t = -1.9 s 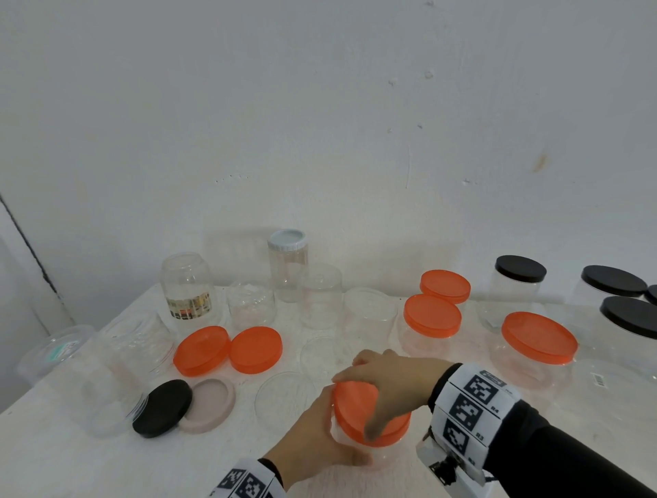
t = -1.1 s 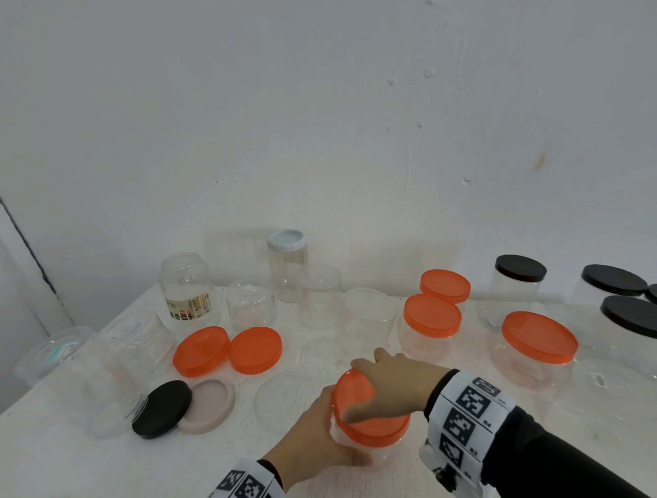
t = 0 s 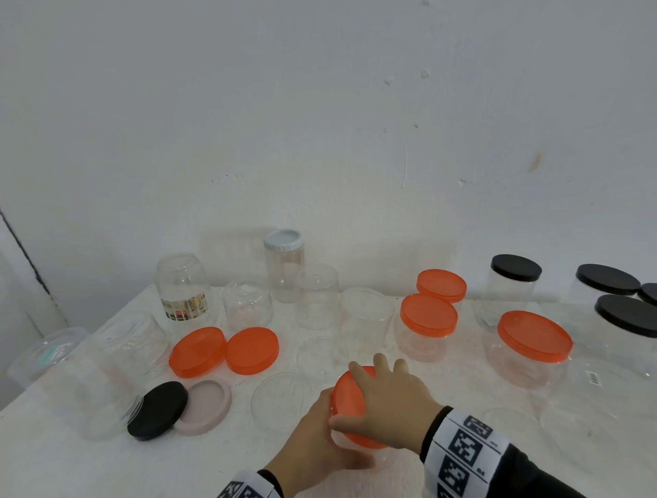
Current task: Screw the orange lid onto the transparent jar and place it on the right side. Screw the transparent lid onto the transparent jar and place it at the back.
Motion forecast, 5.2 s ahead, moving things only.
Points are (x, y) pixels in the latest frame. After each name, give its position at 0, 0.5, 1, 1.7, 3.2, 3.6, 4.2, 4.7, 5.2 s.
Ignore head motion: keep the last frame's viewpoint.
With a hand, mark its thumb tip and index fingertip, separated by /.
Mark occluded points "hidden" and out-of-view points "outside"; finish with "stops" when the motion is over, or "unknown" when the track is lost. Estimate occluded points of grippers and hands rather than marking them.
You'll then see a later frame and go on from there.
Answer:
large orange lid: (364, 408) (367, 412) (368, 412) (366, 413) hidden (451, 350) stops
wide transparent jar: (365, 452) (368, 453) (366, 452) (365, 454) hidden (445, 385) stops
transparent lid: (283, 401) (283, 401) (283, 401) (283, 401) (264, 394) (269, 403) (273, 344) (300, 338) (322, 340)
transparent jar: (363, 319) (363, 319) (363, 319) (363, 319) (351, 323) (348, 334) (359, 372) (355, 382) (363, 377)
left hand: (380, 458)/(347, 379) (384, 458)/(346, 378) (379, 450)/(347, 375) (374, 462)/(356, 384) (306, 429)/(288, 379) (306, 432)/(286, 374) (299, 343)/(275, 329) (325, 332)/(294, 313) (346, 339)/(308, 313)
right hand: (328, 421)/(348, 365) (344, 443)/(334, 372) (370, 452)/(327, 382) (346, 443)/(344, 367) (337, 313)/(372, 278) (349, 349)/(364, 289) (362, 393)/(387, 349) (358, 396)/(383, 374) (359, 408)/(388, 375)

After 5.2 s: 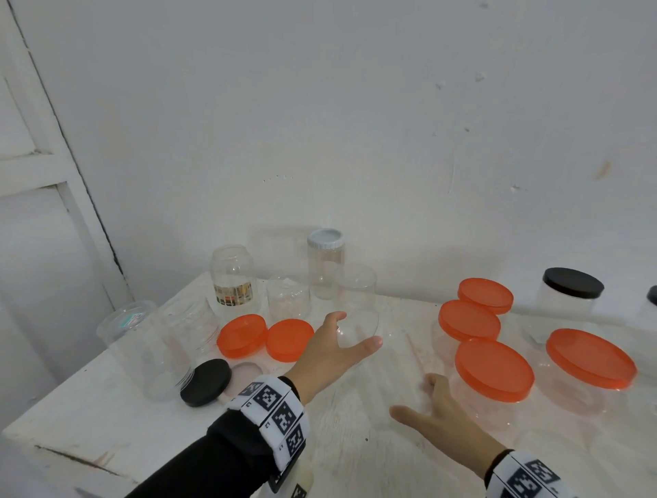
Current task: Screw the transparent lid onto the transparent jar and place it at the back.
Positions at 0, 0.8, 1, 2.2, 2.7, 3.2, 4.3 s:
transparent lid: (358, 333) (420, 365) (428, 366) (402, 370) stops
transparent jar: (395, 376) (416, 403) (420, 404) (401, 404) stops
left hand: (380, 335)/(345, 309) (436, 388)/(400, 322) (445, 396)/(412, 324) (420, 419)/(398, 344) stops
right hand: (390, 405)/(421, 378) (398, 428)/(423, 360) (398, 423)/(430, 355) (390, 403)/(383, 333) (393, 410)/(379, 342) (398, 409)/(372, 340) (397, 403)/(374, 343)

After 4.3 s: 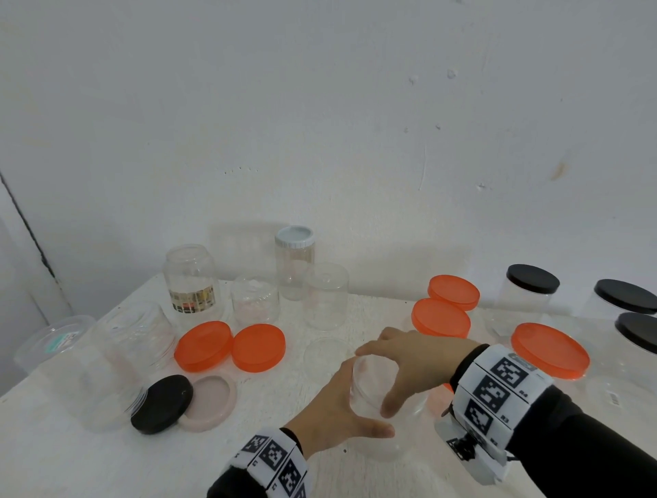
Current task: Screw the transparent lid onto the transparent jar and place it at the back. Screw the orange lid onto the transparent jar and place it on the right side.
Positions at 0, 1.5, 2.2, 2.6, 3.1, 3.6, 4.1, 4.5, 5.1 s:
transparent lid: (382, 386) (385, 380) (379, 286) (389, 285) stops
transparent jar: (382, 420) (383, 416) (380, 314) (384, 312) (386, 307) stops
orange lid: (259, 347) (259, 347) (261, 343) (262, 342) (260, 344) (207, 346) (230, 343) (249, 341) (315, 363)
short transparent jar: (256, 302) (256, 302) (256, 302) (256, 302) (256, 302) (255, 299) (282, 311) (313, 349) (367, 403)
left hand: (399, 430)/(372, 352) (308, 379)/(297, 334) (277, 365)/(262, 321) (277, 363)/(261, 324) (280, 353)/(253, 324) (224, 349)/(207, 327) (249, 345)/(225, 318) (267, 351)/(241, 317) (338, 366)/(307, 329)
right hand: (380, 415)/(352, 350) (376, 421)/(361, 344) (359, 304)/(378, 267) (366, 290)/(385, 274) (272, 282)/(277, 263) (239, 312)/(253, 289) (263, 338)/(288, 283) (298, 382)/(318, 306) (368, 424)/(385, 379)

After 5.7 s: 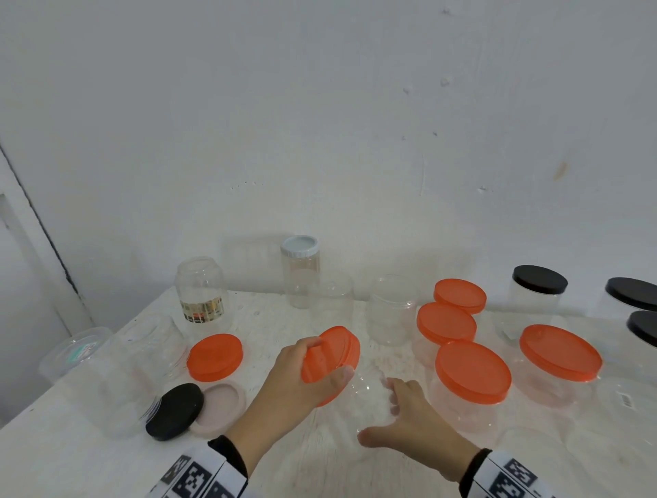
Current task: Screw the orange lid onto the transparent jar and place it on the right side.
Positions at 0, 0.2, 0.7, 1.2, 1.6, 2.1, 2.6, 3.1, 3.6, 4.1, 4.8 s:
orange lid: (331, 361) (336, 367) (363, 394) (371, 403) (371, 404) (369, 406) (365, 401) (357, 407) (359, 411) stops
short transparent jar: (364, 406) (361, 409) (372, 430) (380, 440) (380, 441) (378, 444) (370, 437) (352, 437) (354, 443) (356, 444) (359, 446)
left hand: (349, 371)/(323, 332) (360, 376)/(327, 336) (388, 429)/(355, 355) (394, 441)/(365, 361) (393, 440)/(358, 354) (391, 441)/(348, 357) (391, 449)/(336, 349) (368, 456)/(343, 376) (368, 459)/(346, 382) stops
right hand: (355, 434)/(377, 375) (353, 450)/(371, 382) (359, 465)/(370, 389) (359, 468)/(372, 391) (356, 467)/(372, 390) (356, 468)/(370, 392) (361, 463)/(380, 381) (350, 447)/(333, 362) (359, 453)/(328, 375) (344, 451)/(331, 364) (336, 436)/(335, 372)

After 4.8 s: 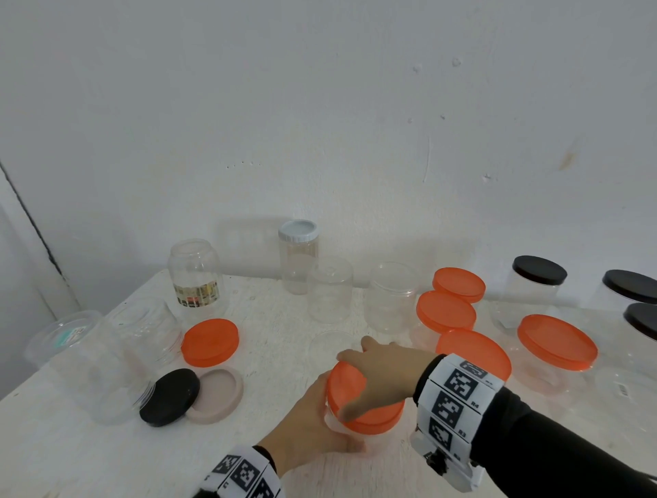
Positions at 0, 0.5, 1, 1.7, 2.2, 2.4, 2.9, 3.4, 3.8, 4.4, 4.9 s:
right hand: (339, 423)/(336, 359) (342, 420)/(339, 357) (337, 418)/(333, 361) (343, 434)/(330, 355) (346, 430)/(329, 357) (349, 429)/(317, 383) (360, 440)/(324, 365) (355, 439)/(319, 364) (340, 434)/(329, 357) (348, 436)/(330, 360) (338, 425)/(342, 356)

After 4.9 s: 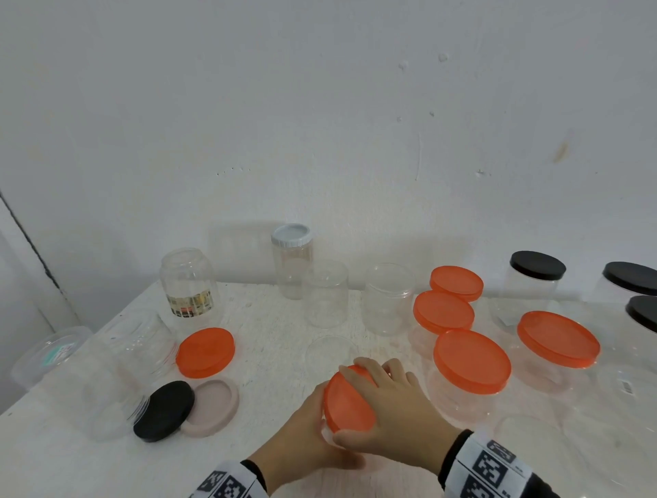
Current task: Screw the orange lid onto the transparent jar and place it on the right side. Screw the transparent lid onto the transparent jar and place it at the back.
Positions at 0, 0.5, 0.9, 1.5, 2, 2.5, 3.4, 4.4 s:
orange lid: (356, 402) (385, 393) (387, 396) (377, 347) (359, 326) stops
short transparent jar: (353, 442) (382, 431) (385, 434) (376, 383) (359, 354) stops
small transparent lid: (327, 355) (327, 355) (327, 356) (306, 356) (279, 353) (270, 359) (262, 353) (271, 354)
transparent jar: (325, 294) (325, 294) (325, 294) (325, 294) (325, 294) (325, 292) (315, 305) (338, 396)
left hand: (372, 462)/(345, 372) (350, 373)/(335, 333) (356, 379)/(334, 333) (326, 369)/(290, 331) (294, 357)/(267, 331) (285, 362)/(263, 340) (274, 352)/(250, 331) (285, 349)/(259, 331)
right hand: (333, 436)/(337, 362) (360, 418)/(369, 353) (360, 422)/(368, 353) (352, 364)/(367, 316) (320, 297)/(335, 262) (304, 288)/(330, 264) (292, 332)/(308, 268) (355, 428)/(363, 361)

